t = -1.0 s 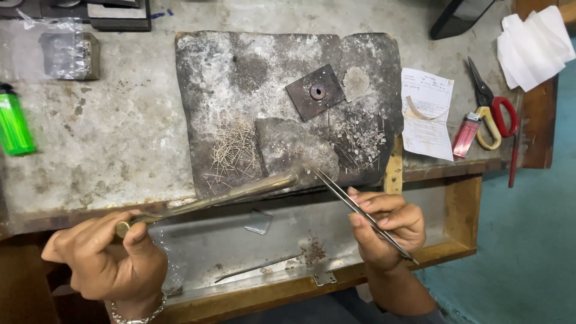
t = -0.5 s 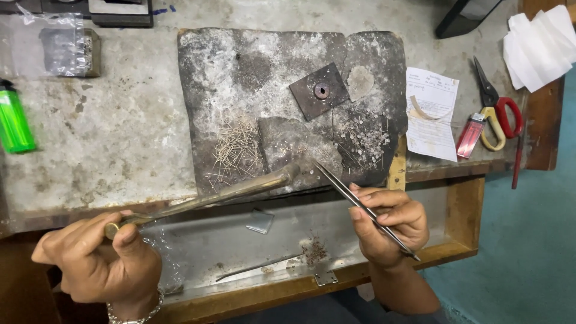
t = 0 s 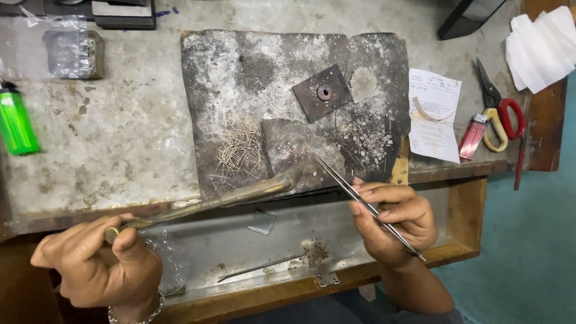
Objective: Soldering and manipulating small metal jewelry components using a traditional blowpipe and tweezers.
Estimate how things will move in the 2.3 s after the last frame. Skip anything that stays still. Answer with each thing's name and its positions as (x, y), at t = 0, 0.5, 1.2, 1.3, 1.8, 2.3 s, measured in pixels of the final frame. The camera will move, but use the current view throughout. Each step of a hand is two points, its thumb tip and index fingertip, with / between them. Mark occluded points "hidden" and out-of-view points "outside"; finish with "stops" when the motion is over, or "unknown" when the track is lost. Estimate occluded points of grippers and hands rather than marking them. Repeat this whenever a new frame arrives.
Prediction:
left hand: (120, 231)/(118, 226) (120, 229)/(124, 225) (121, 226)/(117, 224) (122, 225)/(115, 221) (131, 219)/(123, 218) (126, 227)/(133, 225)

